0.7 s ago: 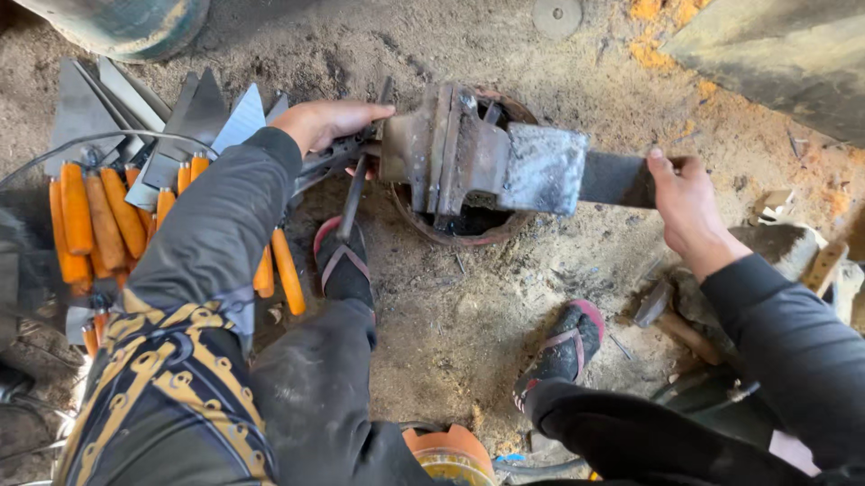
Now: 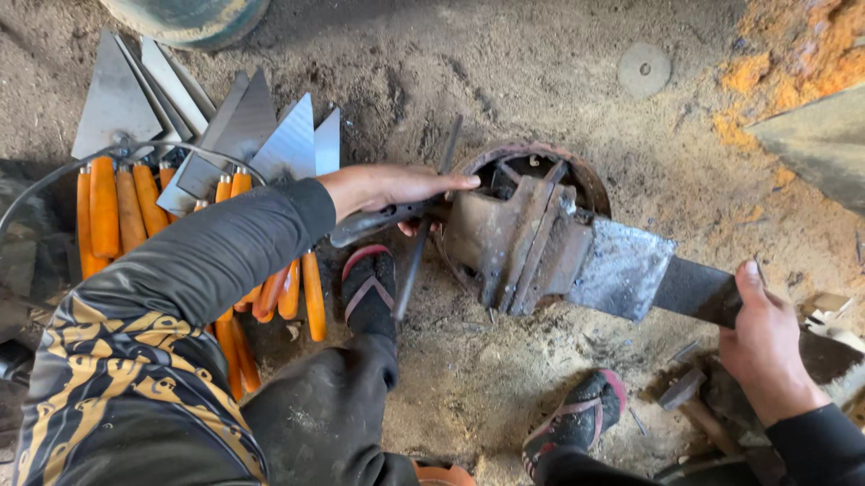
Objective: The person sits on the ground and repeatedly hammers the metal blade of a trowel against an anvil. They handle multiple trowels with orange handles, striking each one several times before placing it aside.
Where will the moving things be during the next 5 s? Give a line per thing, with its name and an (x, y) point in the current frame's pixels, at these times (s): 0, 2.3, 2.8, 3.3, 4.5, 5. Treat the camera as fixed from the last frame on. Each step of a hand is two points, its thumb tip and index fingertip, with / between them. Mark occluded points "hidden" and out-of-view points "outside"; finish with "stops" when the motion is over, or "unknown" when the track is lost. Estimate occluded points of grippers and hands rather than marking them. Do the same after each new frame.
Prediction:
metal bench vise on wheel-rim stand: (547, 247) (386, 5) (391, 3) (417, 33) stops
left hand: (471, 182)/(448, 213) outside outside (386, 212)/(330, 163) unknown
right hand: (755, 266)/(732, 276) outside outside outside (757, 384)/(750, 376) outside

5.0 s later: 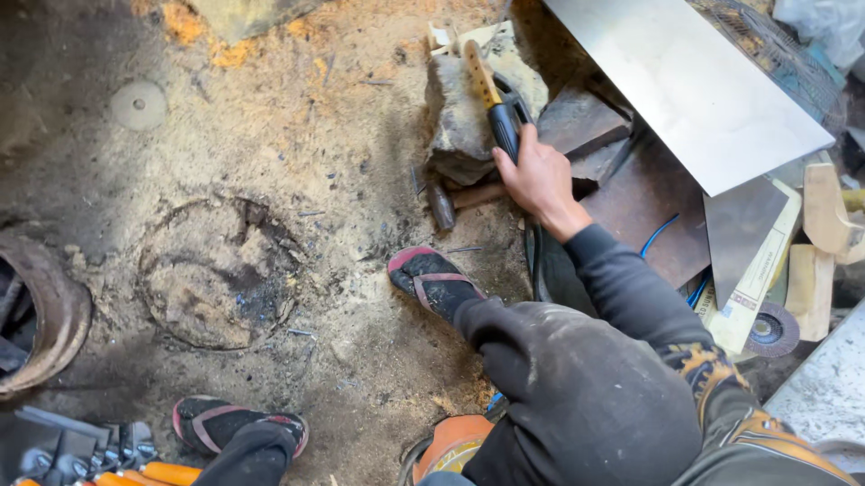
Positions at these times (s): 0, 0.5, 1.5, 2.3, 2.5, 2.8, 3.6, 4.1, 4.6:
welding electrode holder with black grip: (495, 108) (752, 146) hidden (684, 180) stops
large grey stone: (476, 108) (476, 108) (410, 71) (249, 278) (267, 242) stops
pale wooden handle piece: (473, 36) (473, 36) (473, 36) (473, 36) (473, 36) (473, 36) outside outside outside
right hand: (497, 151)/(526, 141) (716, 165)/(745, 172) (415, 3)/(421, 20) (324, 178)/(327, 151) (474, 127)/(489, 96) (695, 95)/(730, 74) (492, 21)/outside outside (682, 106)/(697, 86)

